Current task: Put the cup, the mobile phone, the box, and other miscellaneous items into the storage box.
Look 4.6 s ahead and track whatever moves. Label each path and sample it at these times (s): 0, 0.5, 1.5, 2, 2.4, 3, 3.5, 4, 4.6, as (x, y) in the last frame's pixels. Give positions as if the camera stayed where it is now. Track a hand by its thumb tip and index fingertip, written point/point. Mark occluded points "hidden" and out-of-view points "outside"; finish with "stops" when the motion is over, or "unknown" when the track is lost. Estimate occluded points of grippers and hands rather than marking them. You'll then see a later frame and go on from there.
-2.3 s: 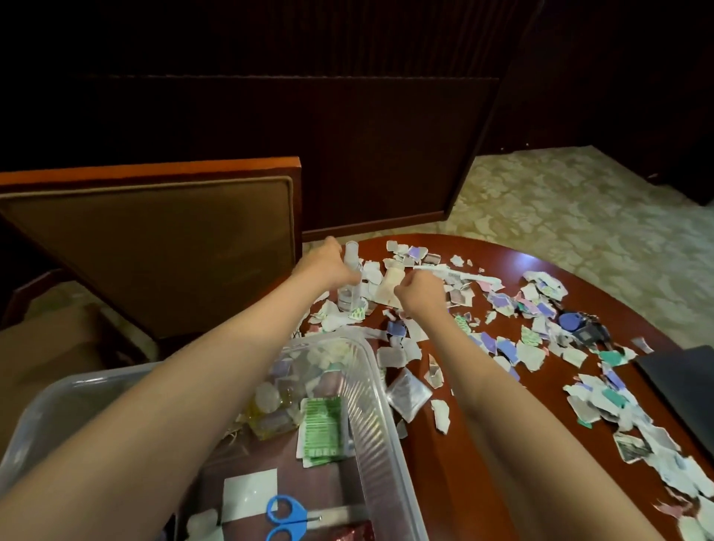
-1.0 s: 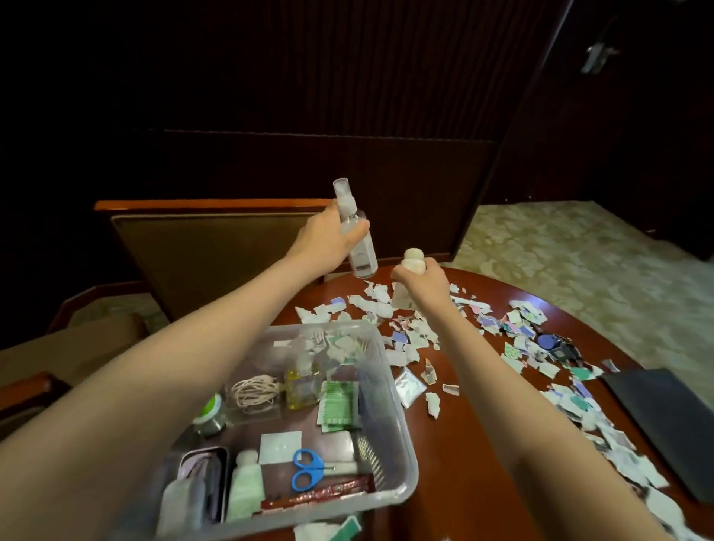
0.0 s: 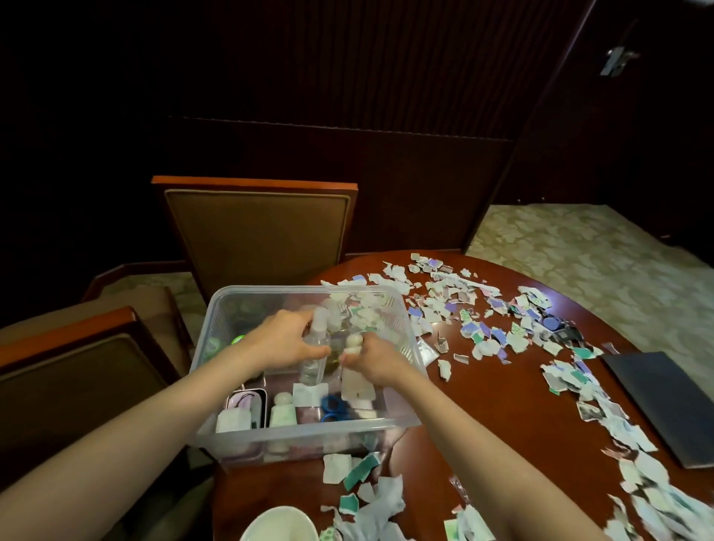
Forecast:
clear spray bottle: (316, 348) (292, 338) (289, 336) (339, 340) (349, 355) (332, 362) stops
cream-colored tube: (356, 373) (310, 398) stops
left hand: (335, 346)/(331, 318) (306, 330)/(297, 306) (304, 327)/(294, 305) (354, 344)/(342, 327) (354, 362)/(355, 352) (328, 350)/(338, 335) (362, 305)/(383, 309) (475, 342)/(484, 339) (444, 350)/(429, 328)
right hand: (339, 355)/(350, 345) (307, 399)/(300, 402) (314, 376)/(310, 377) (338, 365)/(336, 330) (350, 373)/(347, 349) (349, 372)/(352, 353) (418, 341)/(404, 342) (510, 381)/(496, 385) (515, 332)/(507, 334)

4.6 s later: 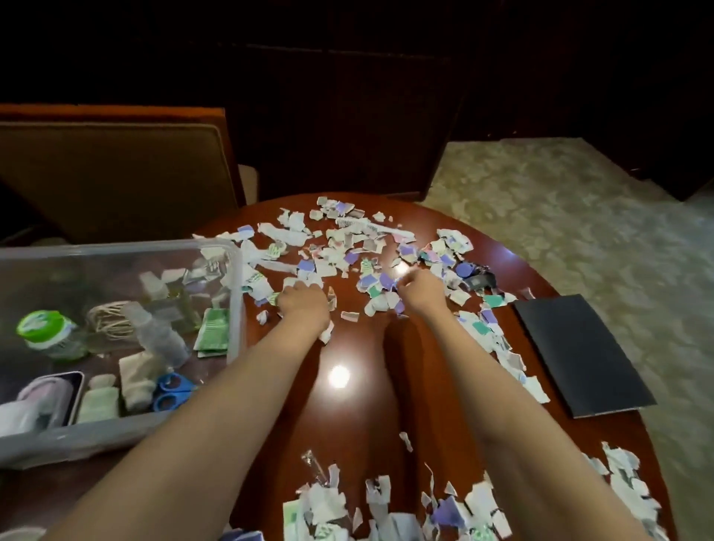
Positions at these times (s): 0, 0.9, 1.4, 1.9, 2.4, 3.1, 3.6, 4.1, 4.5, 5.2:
white comb: (387, 231) (367, 227) (382, 242) (330, 199) (145, 229) hidden hidden hidden hidden hidden
square foil packet: hidden hidden hidden hidden hidden (29, 328) (69, 365) (140, 336) (178, 321) (132, 362)
left hand: (317, 309)/(307, 284) (314, 300)/(315, 281) (320, 316)/(332, 295) (297, 260)/(319, 240) (79, 258)/(126, 243) (24, 341)/(78, 308) (109, 371)/(74, 364) (129, 374)/(153, 369) (113, 362)/(142, 364) (119, 341)/(155, 349)
right hand: (406, 282)/(401, 285) (387, 243)/(386, 229) (401, 261)/(402, 254) (348, 227)/(352, 221) (179, 257)/(172, 258) (161, 401)/(176, 401) (132, 334)/(116, 388) (204, 328)/(210, 325) (198, 327)/(208, 327) (216, 291)/(219, 292)

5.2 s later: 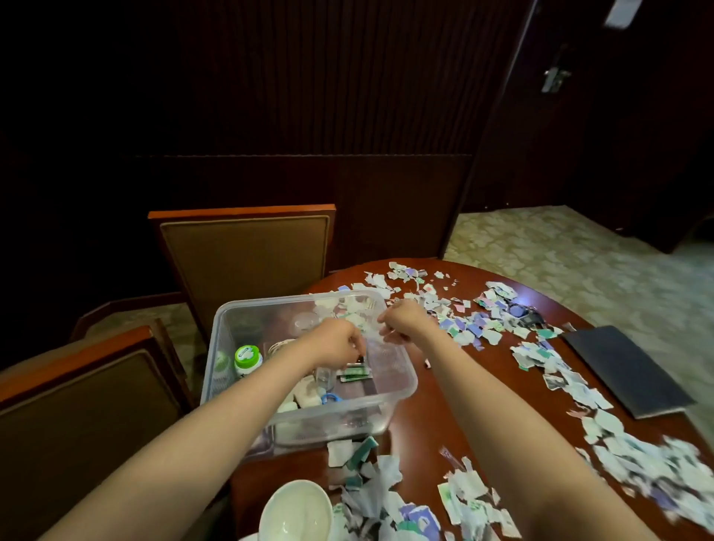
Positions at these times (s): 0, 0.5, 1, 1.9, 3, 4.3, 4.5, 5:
black keys with blue fob: (527, 316) (527, 316) (527, 316) (521, 310) (441, 289) (361, 392) (367, 388) hidden
left hand: (351, 348)/(365, 355) (449, 333)/(457, 344) (527, 333)/(528, 338) (510, 323)/(511, 325) (453, 308)/(427, 283) (349, 386)/(348, 391) (349, 385)/(348, 392) (409, 358)/(413, 364)
right hand: (387, 319)/(381, 322) (502, 343)/(500, 350) (549, 328)/(541, 334) (533, 302)/(528, 300) (440, 274)/(441, 284) (368, 367)/(364, 367) (375, 363)/(367, 360) (459, 364)/(449, 372)

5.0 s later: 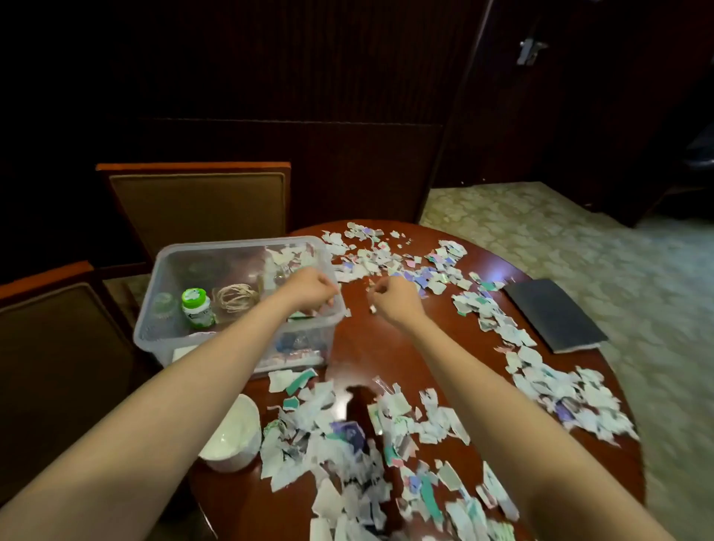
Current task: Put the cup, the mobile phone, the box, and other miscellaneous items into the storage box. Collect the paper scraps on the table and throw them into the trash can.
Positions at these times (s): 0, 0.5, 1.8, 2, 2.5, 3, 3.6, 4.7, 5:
handful of paper scraps: (575, 399) (575, 399) (512, 397) (504, 397) (509, 394) (504, 382) (500, 366) (529, 346) (541, 345)
left hand: (334, 286)/(339, 293) (439, 351)/(447, 360) (599, 484)/(547, 401) (560, 458)/(525, 389) (543, 438)/(519, 366) (563, 415)/(531, 351) (529, 366)/(524, 369) (558, 347)/(569, 336) (572, 340)/(580, 328)
right hand: (380, 293)/(373, 301) (485, 363)/(476, 364) (557, 401)/(553, 378) (551, 402)/(546, 379) (541, 408)/(562, 374) (546, 376)/(531, 373) (548, 349)/(564, 362) (564, 321)/(569, 325) (572, 324)/(579, 326)

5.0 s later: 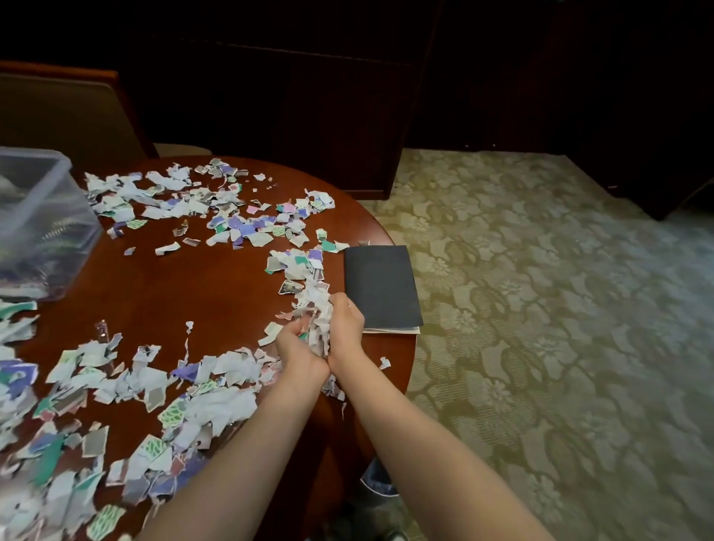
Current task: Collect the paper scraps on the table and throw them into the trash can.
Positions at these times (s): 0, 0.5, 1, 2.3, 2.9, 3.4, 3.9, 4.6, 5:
handful of paper scraps: (317, 323) (322, 304) (403, 313) (398, 440) (392, 447) (388, 452) stops
left hand: (309, 320)/(318, 306) (324, 299)/(340, 288) (420, 305)/(439, 301) (414, 428)/(420, 431) unknown
right hand: (328, 301)/(320, 304) (340, 293)/(335, 314) (428, 316)/(424, 316) (415, 431)/(411, 433) unknown

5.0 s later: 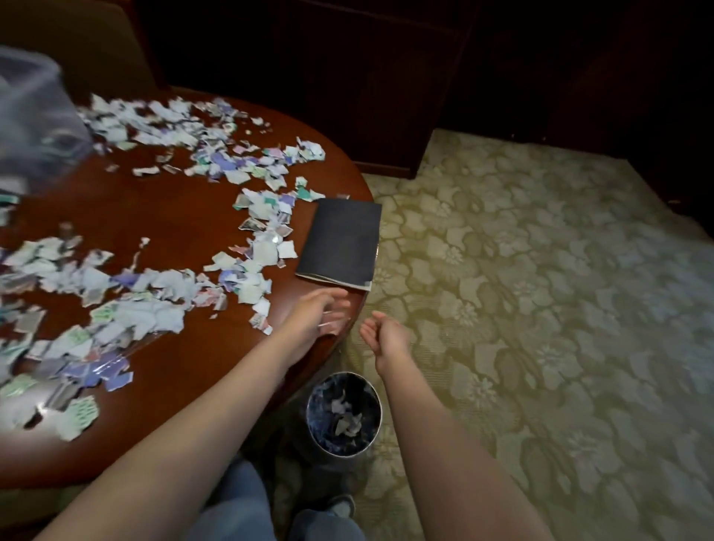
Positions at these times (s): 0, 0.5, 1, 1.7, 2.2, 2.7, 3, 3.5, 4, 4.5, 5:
handful of paper scraps: hidden (163, 291) (175, 283) (188, 274) (193, 273) (183, 250) (186, 222) (243, 195) (367, 244) (422, 304) (407, 345)
handful of paper scraps: hidden (252, 286) (234, 272) (228, 260) (205, 273) (247, 248) (262, 246) (312, 247) (388, 299) (418, 357) (402, 386)
left hand: (331, 303)/(347, 296) (224, 287)/(240, 283) (197, 313)/(184, 259) (201, 307)/(189, 249) (174, 285)/(203, 260) (179, 264)/(199, 257) (185, 236)/(206, 231) (238, 206)/(258, 204) (350, 245)/(377, 246) (403, 306)/(429, 310) (394, 350)/(409, 354)
right hand: (375, 319)/(367, 316) (280, 325)/(291, 300) (230, 307)/(243, 257) (225, 301)/(222, 254) (219, 281)/(202, 264) (251, 260)/(248, 247) (274, 258)/(263, 245) (330, 268)/(316, 245) (403, 317)/(392, 294) (430, 377)/(422, 363) (409, 404)/(404, 394)

